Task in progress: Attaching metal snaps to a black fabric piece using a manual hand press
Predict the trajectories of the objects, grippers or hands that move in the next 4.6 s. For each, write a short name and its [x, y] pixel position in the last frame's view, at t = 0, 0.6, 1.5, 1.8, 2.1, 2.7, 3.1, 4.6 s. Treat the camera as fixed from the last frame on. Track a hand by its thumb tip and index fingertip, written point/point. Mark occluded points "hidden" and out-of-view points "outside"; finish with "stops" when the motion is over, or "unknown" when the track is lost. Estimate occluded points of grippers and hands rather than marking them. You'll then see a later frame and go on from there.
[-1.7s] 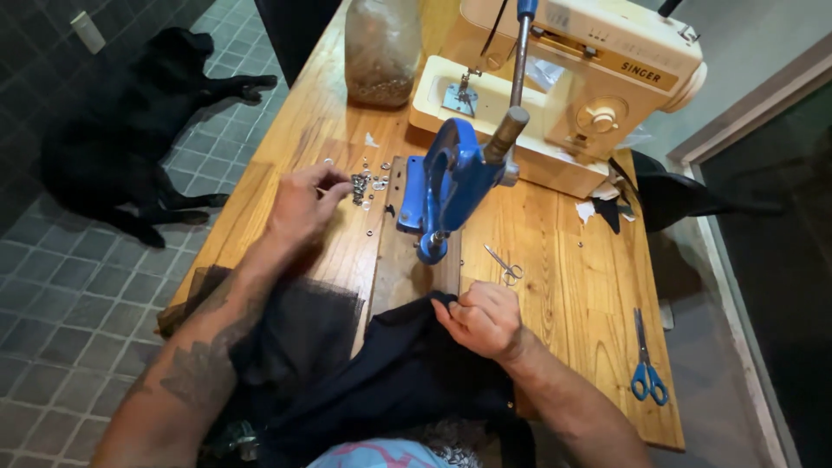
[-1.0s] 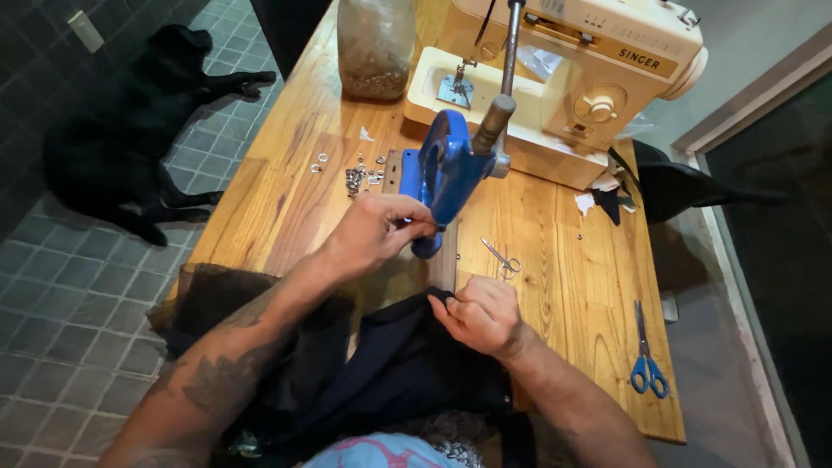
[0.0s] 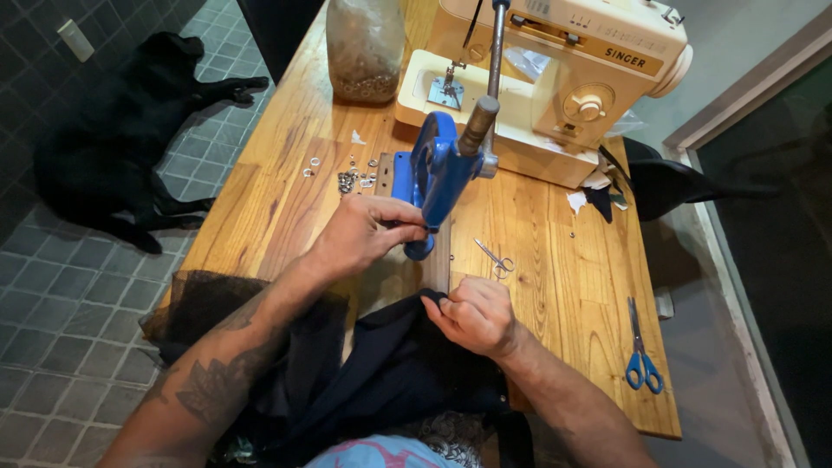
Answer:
black fabric garment: [369, 368] [370, 363] [372, 353] [368, 347] [365, 339] [367, 339] stops
small metal snap: [428, 231] [417, 246] [417, 246] hidden hidden hidden hidden hidden
left hand: [424, 233]/[432, 221] [418, 316]/[411, 288] [411, 263]/[410, 264] [407, 248]/[406, 245] [406, 235]/[402, 238] [404, 235]/[402, 240] [409, 238]/[406, 240] [409, 234]/[408, 237]
right hand: [427, 297]/[445, 306] [431, 285]/[455, 291] [436, 264]/[472, 272] [439, 247]/[475, 256] [435, 234]/[469, 246] [431, 240]/[442, 246] [436, 234]/[451, 242] [437, 229]/[461, 238]

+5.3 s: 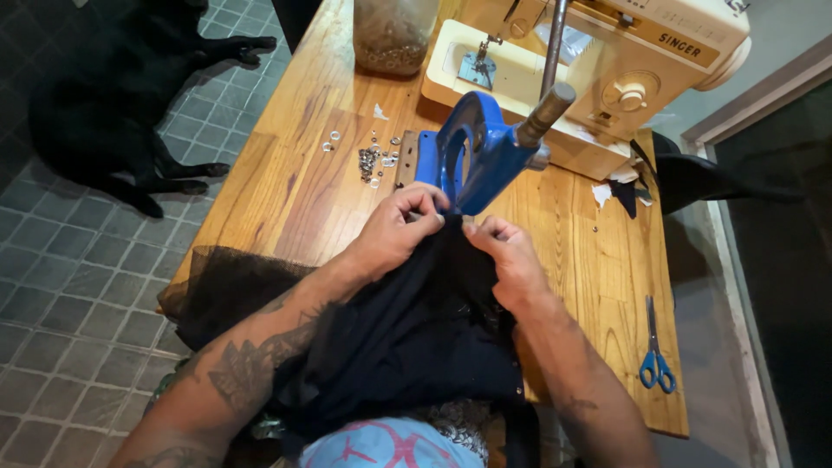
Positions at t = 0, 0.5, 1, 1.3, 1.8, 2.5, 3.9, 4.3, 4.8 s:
small silver scissors: hidden hidden [503, 242] [519, 225] [502, 237] [494, 246] [491, 226] [488, 232] [484, 233]
right hand: [465, 226]/[482, 244] [464, 239]/[466, 244] [504, 253]/[510, 252] [510, 235]/[515, 236] [502, 221]/[498, 215] [511, 251]/[488, 234] [499, 214]/[488, 218] [501, 224]/[485, 224] [494, 231]/[479, 223]

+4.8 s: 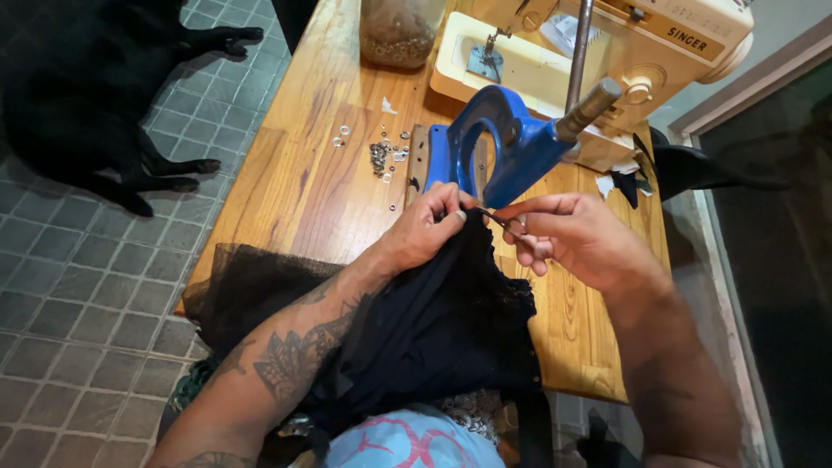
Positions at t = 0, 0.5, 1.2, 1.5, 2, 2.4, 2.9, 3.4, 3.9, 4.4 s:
small silver scissors: [508, 227] [504, 228] [510, 228] [503, 250] [506, 238] [505, 230] [505, 229] [496, 240] [497, 237] [487, 244]
right hand: [519, 225]/[502, 217] [516, 227]/[498, 216] [521, 219]/[516, 218] [507, 260]/[490, 231] [512, 246]/[497, 241] [513, 236]/[497, 233] [513, 225]/[494, 229] [500, 243]/[486, 235] [504, 238]/[486, 230] [484, 258]/[475, 236]

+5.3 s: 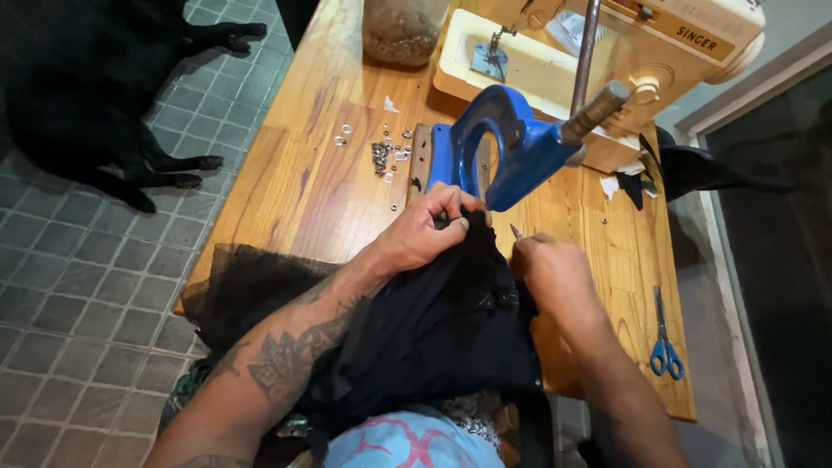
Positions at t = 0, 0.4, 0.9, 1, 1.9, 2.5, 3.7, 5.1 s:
black fabric garment: [412, 320] [412, 321] [414, 320] [413, 321] [418, 321] [424, 322] [428, 345] [423, 334]
left hand: [468, 226]/[454, 225] [467, 225]/[457, 225] [468, 225]/[455, 225] [467, 225]/[456, 226] [463, 221]/[452, 228] [463, 222]/[452, 226] [464, 288]/[434, 274] [475, 213]/[482, 204]
right hand: [529, 256]/[517, 246] [525, 254]/[521, 246] [495, 231]/[503, 216] [482, 231]/[492, 216] [493, 227]/[491, 219] [496, 225]/[494, 212] [509, 234]/[490, 220] [506, 229]/[487, 215]

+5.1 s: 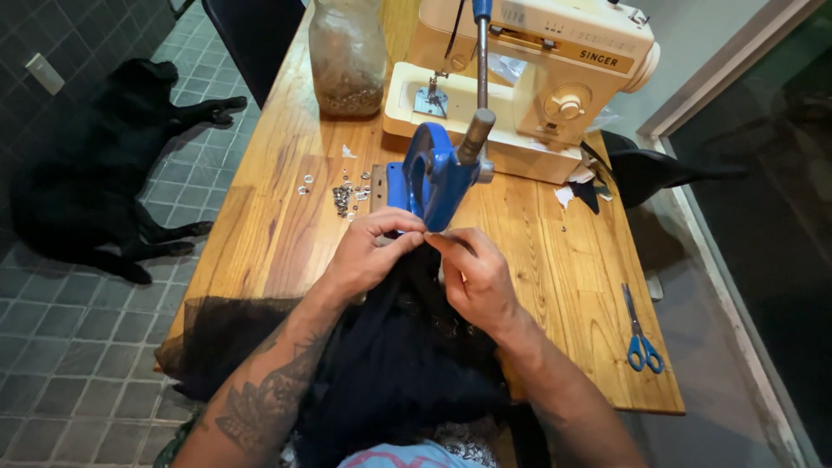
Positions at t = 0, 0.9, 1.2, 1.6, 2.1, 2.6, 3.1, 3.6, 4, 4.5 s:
black fabric garment: [383, 358] [368, 357] [361, 363] [362, 365] [365, 365] [371, 367] [387, 341] [385, 345] [381, 345] [378, 348]
press lever with blue grip: [482, 55] [482, 55] [482, 55] [512, 34] [544, 104] [548, 175] [536, 207] [526, 236] [521, 239] [517, 234]
left hand: [421, 237]/[426, 228] [424, 245]/[420, 232] [420, 245]/[420, 237] [418, 245]/[420, 238] [422, 246]/[420, 239] stops
right hand: [446, 248]/[426, 238] [496, 191]/[476, 202] [488, 10]/[480, 7] outside outside [759, 114]/[647, 162] [684, 241]/[611, 259] [651, 349]/[586, 332] [645, 362]/[583, 342] [641, 342]/[579, 329]

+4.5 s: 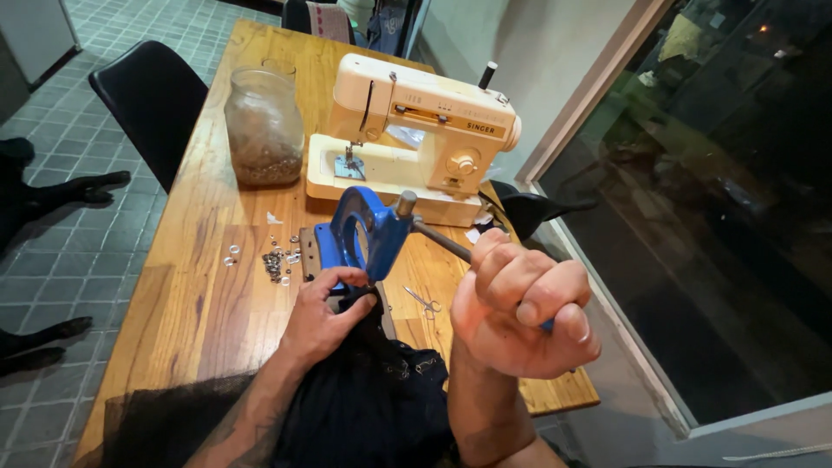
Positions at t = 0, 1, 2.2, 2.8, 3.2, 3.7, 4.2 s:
black fabric garment: [338, 403] [333, 410] [330, 416] [339, 430] [345, 433] [367, 425] [356, 421]
press lever with blue grip: [471, 257] [440, 112] [396, 140] [396, 140] [396, 140] hidden hidden
small metal snap: hidden hidden hidden [399, 308] [439, 299] [440, 306] [443, 315]
left hand: [371, 299]/[366, 279] [366, 301]/[363, 282] [347, 330]/[340, 327] [318, 355]/[316, 353] [326, 447]/[303, 423] [374, 377]/[384, 370] [336, 375]/[336, 389]
right hand: [568, 312]/[527, 317] [462, 53]/[460, 20] [370, 301]/[372, 285] [402, 312]/[402, 301] [442, 303]/[437, 294] [451, 316]/[444, 304] [455, 322]/[448, 309]

